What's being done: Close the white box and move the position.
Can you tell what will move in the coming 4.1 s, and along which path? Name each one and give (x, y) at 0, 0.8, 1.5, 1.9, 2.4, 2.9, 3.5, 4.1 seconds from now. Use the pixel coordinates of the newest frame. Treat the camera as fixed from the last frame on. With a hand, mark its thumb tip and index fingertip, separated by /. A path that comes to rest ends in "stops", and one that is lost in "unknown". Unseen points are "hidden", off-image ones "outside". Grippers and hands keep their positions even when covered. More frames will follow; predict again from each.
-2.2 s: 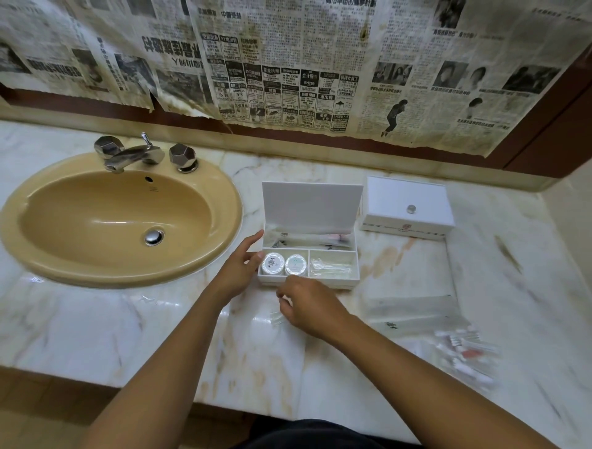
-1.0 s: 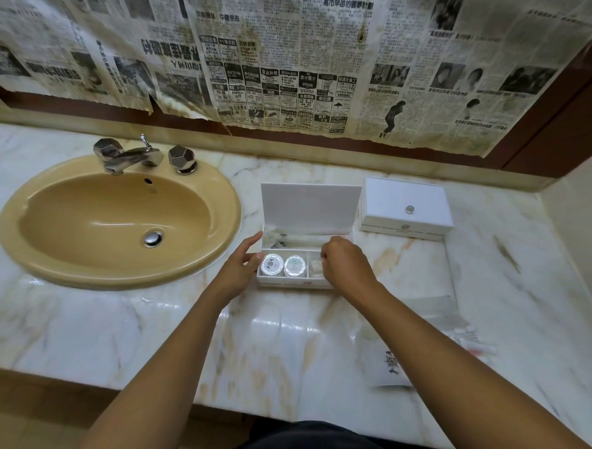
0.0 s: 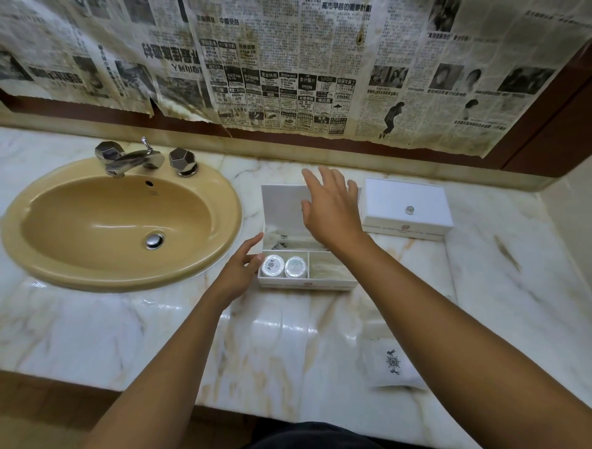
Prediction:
white hinged box with toiletries: (307, 255) (308, 256) (304, 256) (302, 246) (296, 200) stops
white hinged box: (406, 209) (406, 209) (406, 209) (406, 209) (406, 209) (406, 209) (402, 207) (389, 226)
left hand: (263, 253)/(264, 233) (256, 245)/(264, 232) (263, 254)/(263, 232) (260, 246)/(262, 227) (258, 200)/(259, 186) (298, 173)/(293, 151) (389, 199)/(382, 180) (370, 226)/(368, 199)
right hand: (307, 198)/(307, 171) (320, 263)/(300, 253) (324, 246)/(345, 222) (322, 236)/(348, 215) (313, 192)/(335, 177) (349, 179)/(365, 165) (423, 202)/(443, 195) (416, 221)/(439, 203)

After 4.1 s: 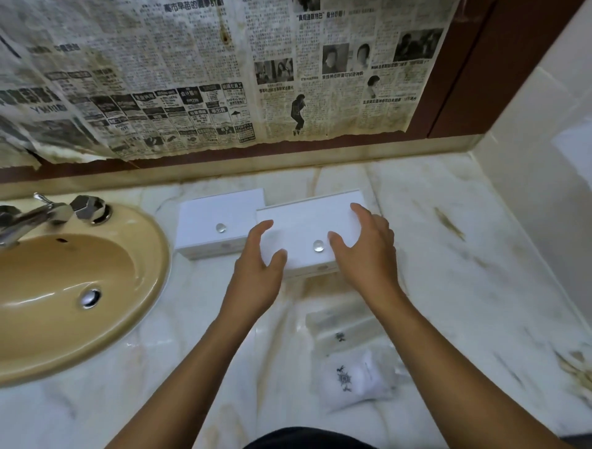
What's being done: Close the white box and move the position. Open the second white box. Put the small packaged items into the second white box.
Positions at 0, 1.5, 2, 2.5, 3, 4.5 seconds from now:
white hinged box: (313, 234) (236, 313) (219, 322) (239, 302) stops
long translucent packet: (339, 318) (339, 318) (339, 318) (339, 318) (339, 318) (365, 297)
small white sachet with logo: (350, 377) (350, 377) (350, 377) (350, 377) (337, 379) (314, 361)
left hand: (281, 247)/(275, 217) (173, 345)/(188, 318) (168, 287)/(176, 292) (177, 289)/(186, 290) (178, 288)/(186, 294) (179, 289)/(186, 287)
right hand: (333, 228)/(355, 200) (220, 320)/(230, 317) (217, 292)/(220, 280) (269, 337)/(278, 317) (338, 416)/(315, 345) (334, 298)/(321, 295)

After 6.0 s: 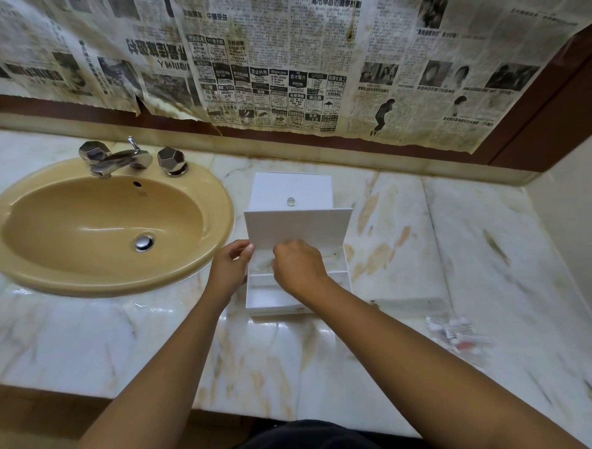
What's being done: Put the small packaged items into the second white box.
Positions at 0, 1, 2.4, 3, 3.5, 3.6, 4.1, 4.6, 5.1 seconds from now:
long translucent packet: (324, 258) (292, 265) (292, 265) hidden hidden hidden hidden hidden hidden
long translucent packet with logo: (409, 306) (409, 308) (292, 244) (322, 265) (293, 269) stops
small white sachet with logo: (366, 333) (366, 333) (366, 333) (366, 333) (366, 333) (366, 333) (365, 332) (358, 317) (274, 286)
left hand: (252, 243)/(257, 242) (250, 244)/(255, 242) (249, 259)/(254, 249) stops
right hand: (277, 256)/(279, 255) (376, 283)/(366, 286) (288, 235)/(289, 234) (281, 259)/(280, 260) (279, 264)/(282, 257) (305, 262)/(303, 255) (362, 336)/(364, 311) (368, 304)/(365, 304) (280, 272)/(279, 273)

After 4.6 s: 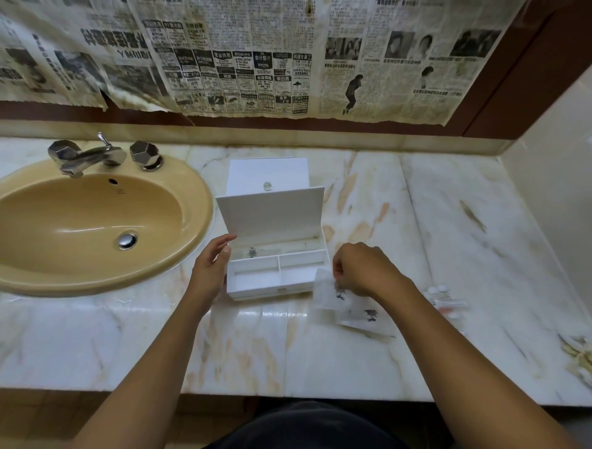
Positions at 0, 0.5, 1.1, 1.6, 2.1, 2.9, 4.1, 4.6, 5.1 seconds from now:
small white sachet with logo: (337, 292) (252, 268) (240, 277) (246, 269) (254, 278) (254, 278) hidden hidden hidden
small white sachet with logo: (370, 317) (370, 317) (370, 317) (370, 317) (370, 317) (355, 302) (241, 278) (238, 278) (242, 272)
right hand: (345, 278)/(342, 278) (256, 254)/(255, 255) (252, 268)/(249, 269) (228, 282)/(252, 293) (319, 249)/(316, 243) (358, 282)/(352, 286) (246, 264)/(238, 263) (248, 269)/(239, 268) (221, 287)/(251, 276)

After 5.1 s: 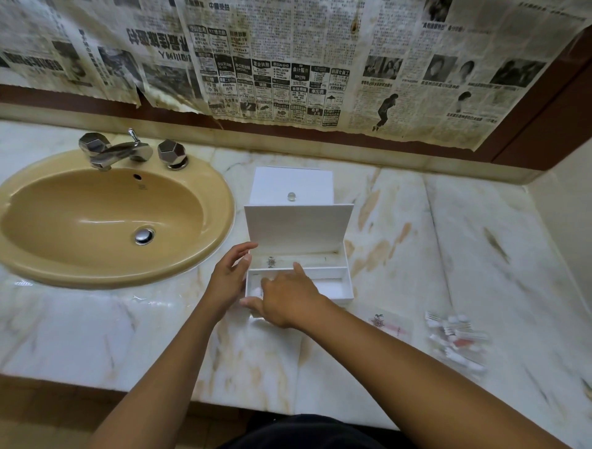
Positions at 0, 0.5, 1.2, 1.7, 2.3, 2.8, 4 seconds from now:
small white sachet with logo: (261, 282) (273, 281) (273, 287) (273, 287) hidden hidden hidden
small sachet with pink item: (385, 325) (385, 325) (385, 325) (381, 331) (291, 282) (258, 287) (269, 280)
right hand: (241, 297)/(269, 287) (233, 313)/(254, 302) (373, 283)/(361, 268) (382, 310)/(372, 303) (292, 256)/(284, 254) (267, 272)/(262, 272) (247, 301)/(271, 311)

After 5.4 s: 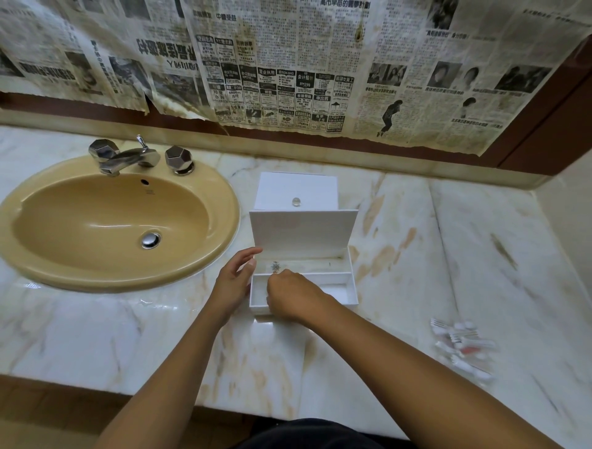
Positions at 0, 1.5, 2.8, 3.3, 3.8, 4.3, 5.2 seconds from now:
small sachet with pink item: (263, 290) (280, 292) hidden hidden hidden hidden hidden
small translucent sachet: hidden (368, 328) (267, 293) (279, 283) (276, 284) (278, 284) (274, 293)
right hand: (272, 294)/(276, 296) (376, 310)/(363, 302) (265, 294)/(255, 296) (257, 306)/(273, 292) (245, 315)/(272, 296) (240, 323)/(257, 291) (285, 289)/(294, 280)

